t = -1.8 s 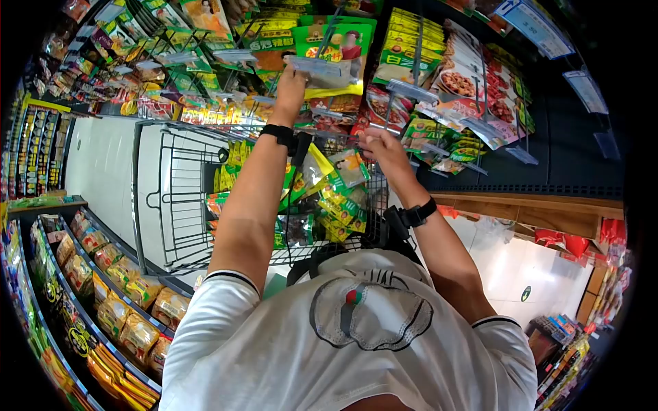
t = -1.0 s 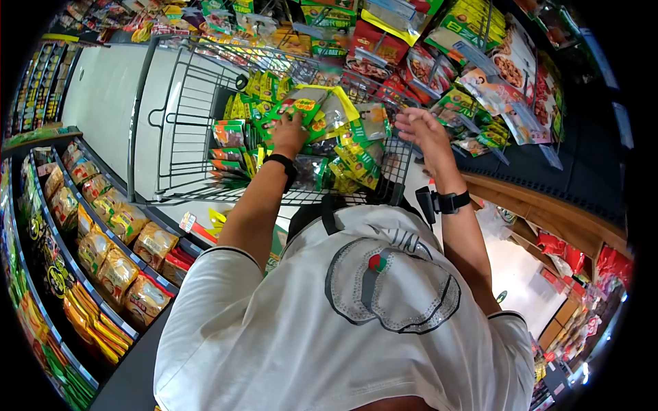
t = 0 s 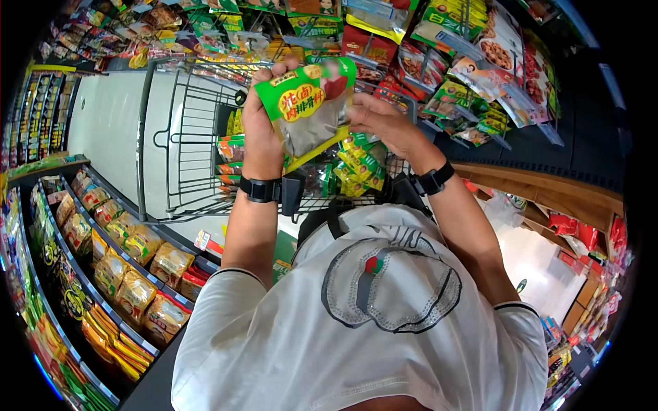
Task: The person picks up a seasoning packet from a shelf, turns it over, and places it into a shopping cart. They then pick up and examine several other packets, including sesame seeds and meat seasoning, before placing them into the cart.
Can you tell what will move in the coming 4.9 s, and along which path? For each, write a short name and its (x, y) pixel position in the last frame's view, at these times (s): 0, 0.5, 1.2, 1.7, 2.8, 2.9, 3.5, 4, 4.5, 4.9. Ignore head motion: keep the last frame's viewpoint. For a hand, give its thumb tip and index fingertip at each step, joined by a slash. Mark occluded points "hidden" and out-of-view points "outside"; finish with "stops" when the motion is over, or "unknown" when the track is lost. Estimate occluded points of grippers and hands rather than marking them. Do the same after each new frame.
green and yellow meat seasoning packet: (307, 110) (348, 98) (371, 84) (382, 79) (371, 73) (370, 69) (413, 22) (422, 4) (417, 4) outside
left hand: (260, 78)/(267, 74) (283, 89)/(313, 84) (322, 117)/(329, 112) (317, 114)/(322, 107) (373, 133)/(377, 121) (367, 129)/(371, 120) (341, 54)/(334, 59) (348, 38)/(338, 42) (352, 28)/(341, 30) (351, 11)/(342, 2)
right hand: (353, 109)/(342, 103) (376, 95)/(367, 95) (393, 85)/(386, 87) (396, 88)/(389, 90) (357, 121)/(341, 113) (363, 114)/(346, 106) (392, 58)/(385, 64) (401, 40)/(391, 44) (403, 31)/(395, 32) (407, 34)/(407, 34)

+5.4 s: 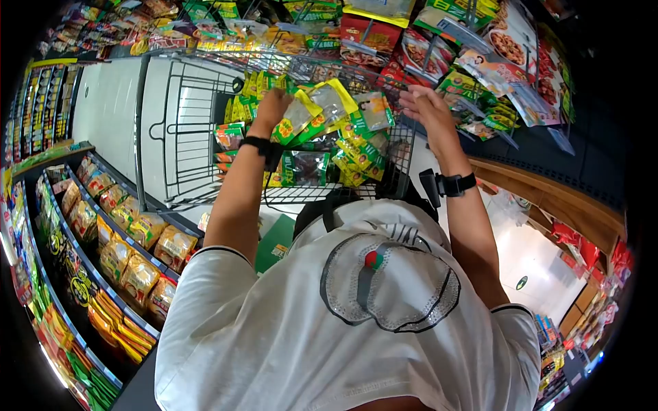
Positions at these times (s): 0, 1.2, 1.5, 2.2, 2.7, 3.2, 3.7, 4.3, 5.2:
green and yellow meat seasoning packet: (293, 117) (297, 121) (289, 127) (320, 105) (333, 94) (331, 89) (272, 111) (291, 93) (395, 2)
left hand: (293, 98)/(285, 97) (275, 122)/(273, 118) (274, 115)/(276, 107) (270, 80)/(270, 61) (295, 98)/(309, 92) (294, 95)/(307, 91) (313, 94)/(339, 82) (302, 78)/(339, 70) (327, 17)/(330, 23)
right hand: (417, 91)/(409, 86) (416, 106)/(405, 104) (403, 99)/(393, 97) (364, 101)/(352, 95) (375, 93)/(363, 91) (376, 95)/(368, 91) (309, 176)/(294, 149) (324, 155)/(313, 138) (404, 18)/(395, 17)

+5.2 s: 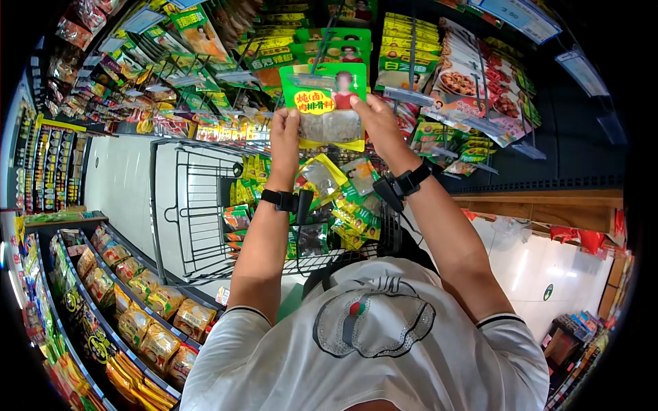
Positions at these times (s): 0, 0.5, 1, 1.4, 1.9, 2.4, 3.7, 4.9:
green and yellow meat seasoning packet: (326, 105) (325, 104) (327, 100) (333, 83) (334, 66) stops
green and yellow meat seasoning packet: (318, 183) (318, 183) (318, 183) (318, 183) (318, 183) (318, 183) (282, 188) (326, 165)
left hand: (295, 110)/(299, 114) (295, 104)/(300, 110) (300, 85)/(305, 91) (309, 69)/(310, 72) (310, 54)/(306, 58) (289, 174)/(281, 175) (263, 191)/(266, 190) (299, 174)/(306, 168)
right hand: (355, 97)/(350, 96) (354, 90)/(351, 91) (354, 84)/(355, 86) (358, 74)/(362, 74) (361, 82)/(373, 78) (378, 151)/(374, 148) (328, 185)/(329, 161) (354, 156)/(343, 156)

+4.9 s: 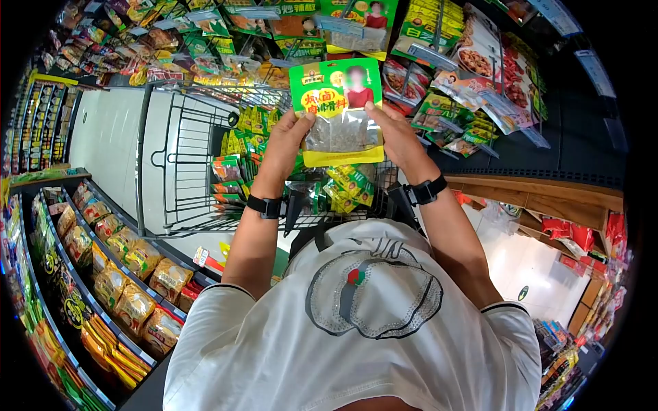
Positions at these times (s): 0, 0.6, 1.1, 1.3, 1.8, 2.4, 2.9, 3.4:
green and yellow meat seasoning packet: (338, 112) (331, 114) (286, 124) (288, 121) (294, 119) (345, 90) (346, 56) (347, 52)
left hand: (311, 113)/(318, 110) (303, 109)/(311, 111) (281, 110)/(318, 94) (286, 107)/(321, 93) (289, 101)/(329, 94) (315, 70)/(314, 83) (318, 39)/(319, 45) (320, 35)/(319, 44)
right hand: (372, 104)/(359, 104) (350, 115)/(337, 112) (302, 172)/(293, 157) (305, 171)/(295, 157) (318, 157)/(309, 153) (368, 78)/(362, 79) (366, 42)/(362, 47) (368, 31)/(366, 38)

